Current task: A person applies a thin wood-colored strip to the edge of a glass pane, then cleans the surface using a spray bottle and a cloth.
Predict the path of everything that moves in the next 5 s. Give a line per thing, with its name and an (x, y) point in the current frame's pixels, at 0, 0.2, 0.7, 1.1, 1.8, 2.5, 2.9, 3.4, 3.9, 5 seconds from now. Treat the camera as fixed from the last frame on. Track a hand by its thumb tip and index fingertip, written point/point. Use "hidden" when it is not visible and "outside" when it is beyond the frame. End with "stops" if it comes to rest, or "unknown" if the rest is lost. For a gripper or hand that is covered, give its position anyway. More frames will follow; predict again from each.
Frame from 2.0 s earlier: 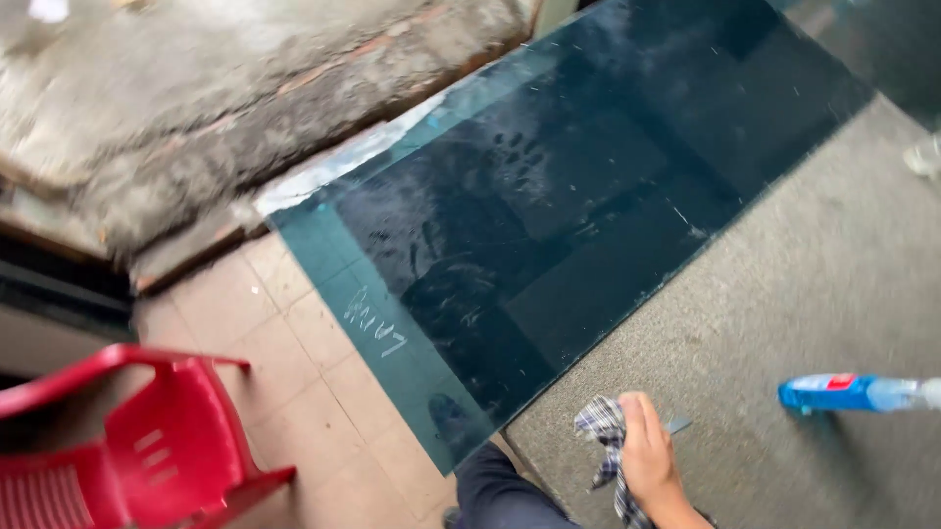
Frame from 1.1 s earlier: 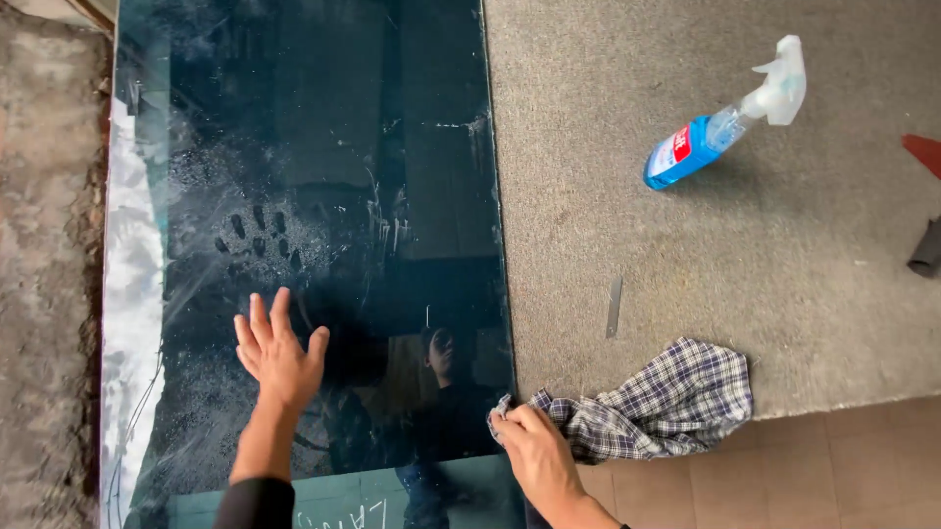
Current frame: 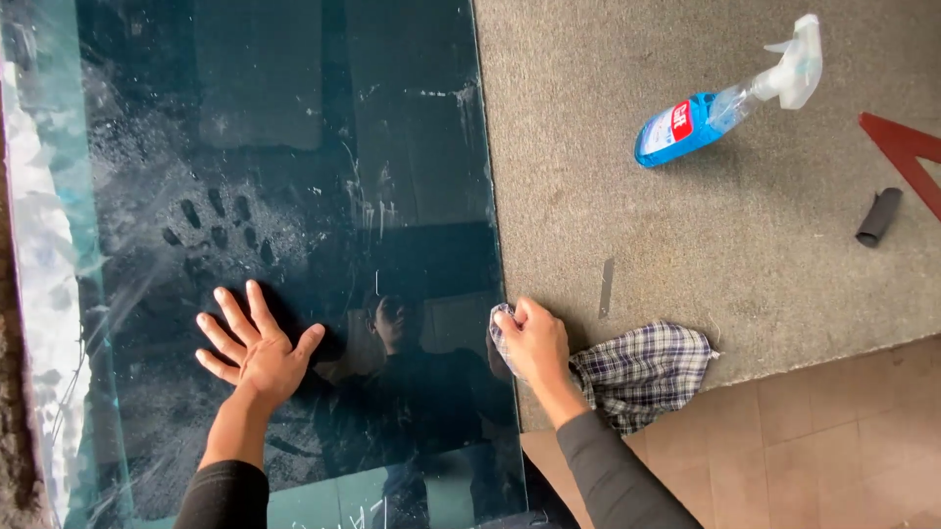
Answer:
plaid cloth: (632, 375) (634, 382) (635, 375) (641, 367) (641, 346) (613, 363) (609, 354) (604, 371) (603, 367) outside
left hand: (317, 325)/(249, 287) (316, 325)/(248, 286) (316, 326)/(247, 285) (317, 325)/(248, 286) (321, 324)/(248, 285) (321, 322)/(251, 283) (322, 323)/(252, 283) (322, 324)/(252, 284) (321, 321)/(253, 283) outside/(648, 518)
right hand: (499, 326)/(518, 341) (504, 351)/(524, 368) (507, 326)/(524, 346) (499, 298)/(520, 311) (493, 243)/(516, 255) (480, 292)/(505, 307) (487, 273)/(511, 291) (484, 307)/(509, 324) (483, 309)/(508, 325) (643, 515)/(614, 494)

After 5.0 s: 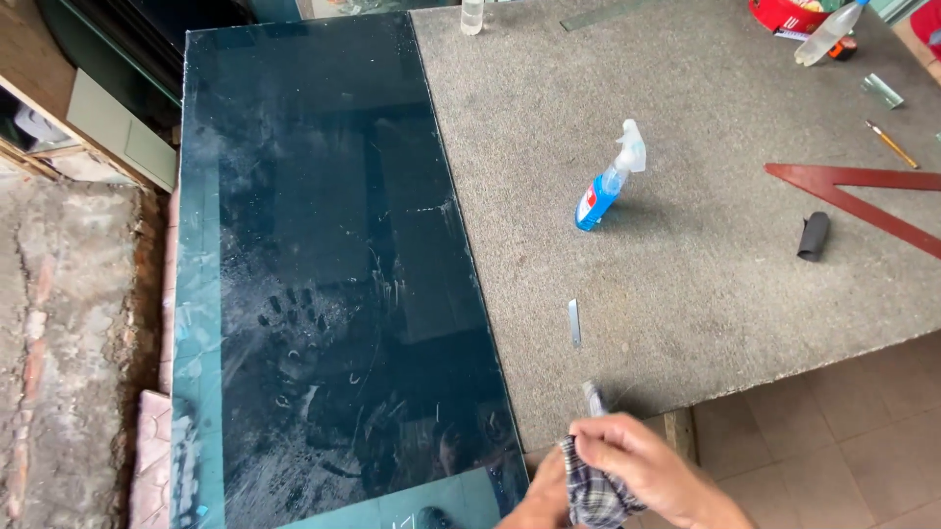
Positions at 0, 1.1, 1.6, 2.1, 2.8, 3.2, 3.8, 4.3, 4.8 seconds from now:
plaid cloth: (595, 485) (357, 411) (375, 378) (376, 363) (380, 326) (363, 280) (365, 300) (338, 367) (319, 340)
left hand: (587, 519)/(585, 449) (503, 424)/(482, 394) (493, 363)/(493, 358) (488, 333)/(488, 339) (480, 303)/(482, 310) (437, 224)/(437, 232) (455, 252)/(453, 259) (463, 382)/(454, 384) (411, 313)/(398, 298)
right hand: (578, 444)/(567, 445) (630, 310)/(649, 301) (637, 300)/(656, 296) stops

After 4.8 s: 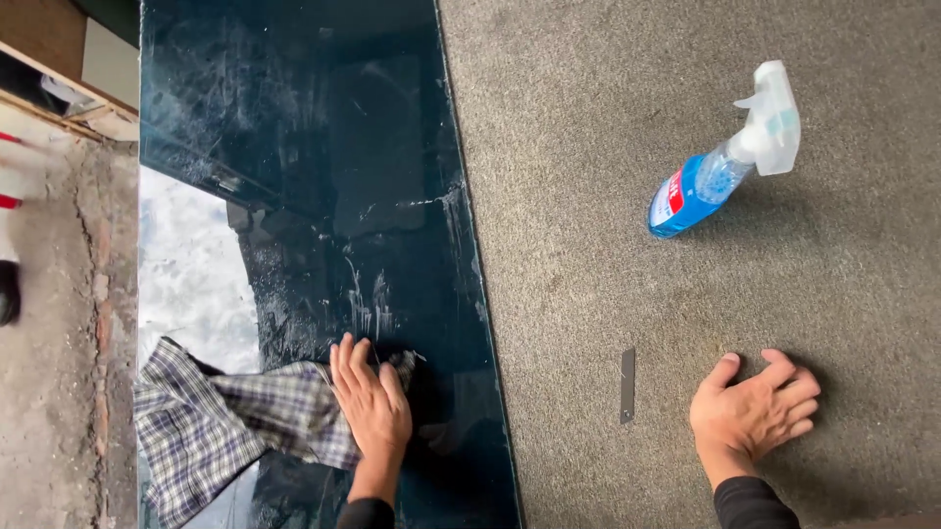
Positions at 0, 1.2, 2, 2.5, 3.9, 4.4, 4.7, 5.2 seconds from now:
plaid cloth: (243, 419) (227, 414) (239, 412) (241, 410) (260, 400) stops
thin metal blade: (628, 386) (627, 395) (632, 404) hidden (477, 302) stops
left hand: (383, 366)/(368, 343) (368, 353)/(337, 334) (365, 350)/(335, 332) stops
right hand: (729, 361)/(767, 359) (649, 393)/(653, 392) (628, 411)/(636, 406) (508, 308)/(516, 318) (486, 298)/(494, 303) stops

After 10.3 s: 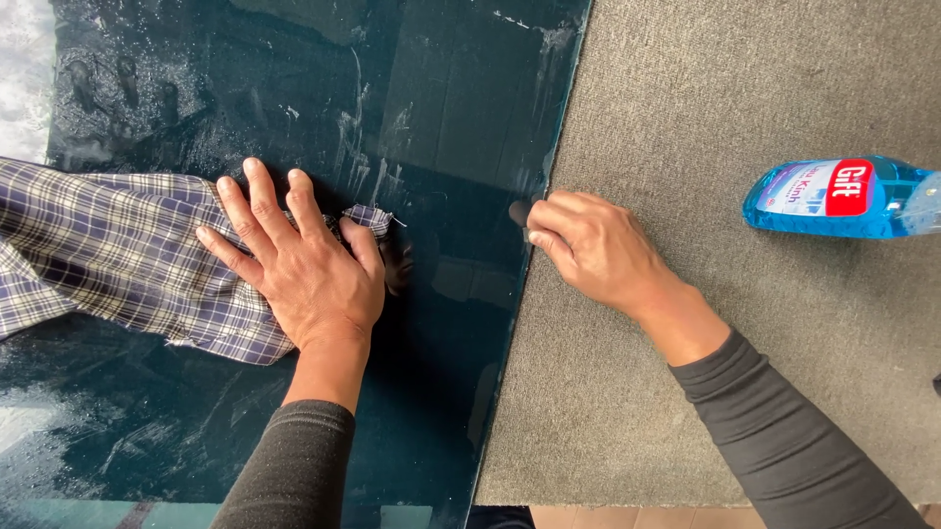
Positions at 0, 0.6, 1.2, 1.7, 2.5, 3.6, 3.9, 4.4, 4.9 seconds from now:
thin metal blade: (528, 228) (526, 233) (534, 218) (534, 210) (541, 203) (536, 207) stops
right hand: (538, 228)/(546, 238) (540, 228)/(551, 242) (542, 223)/(553, 237) (545, 207)/(553, 219) stops

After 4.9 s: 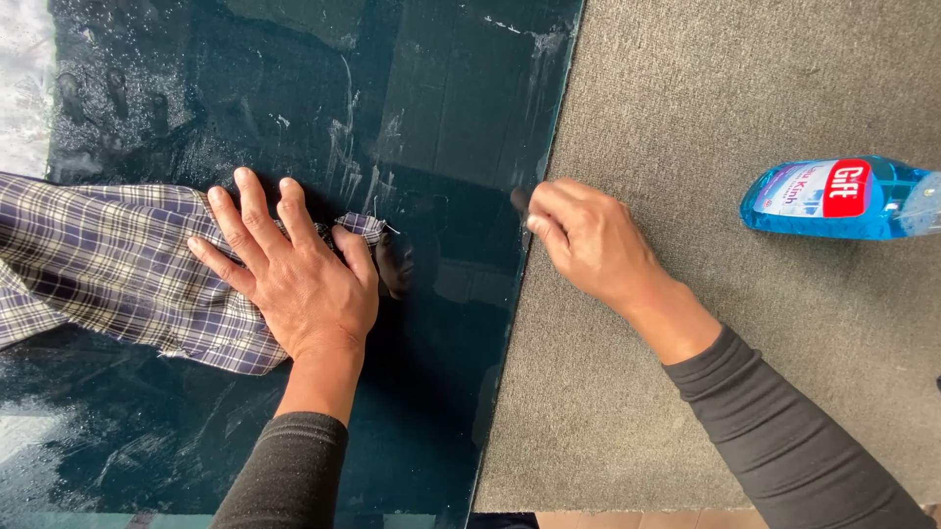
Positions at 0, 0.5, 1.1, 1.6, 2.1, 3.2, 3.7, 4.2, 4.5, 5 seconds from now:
plaid cloth: (122, 263) (121, 264) (122, 265) (119, 263) (118, 263) (105, 270) (108, 263) (472, 85) (364, 259) (349, 190)
thin metal blade: (526, 216) (520, 215) (523, 221) (523, 210) (527, 211) hidden (730, 281) (725, 278) stops
left hand: (335, 227)/(285, 181) (334, 229)/(285, 183) (337, 230)/(286, 182) (335, 230)/(284, 181) (336, 230)/(285, 181) (334, 231)/(284, 185) (353, 260)/(248, 232) (549, 305)/(554, 236) (422, 424)/(417, 396) (468, 287)/(465, 275)
right hand: (537, 213)/(546, 229) (532, 212)/(543, 227) (533, 215)/(544, 231) (531, 214)/(542, 228) (534, 215)/(544, 228) (572, 245)/(572, 255) (737, 288)/(720, 311) (734, 287)/(714, 308) (723, 283)/(709, 303) (721, 283)/(706, 299)

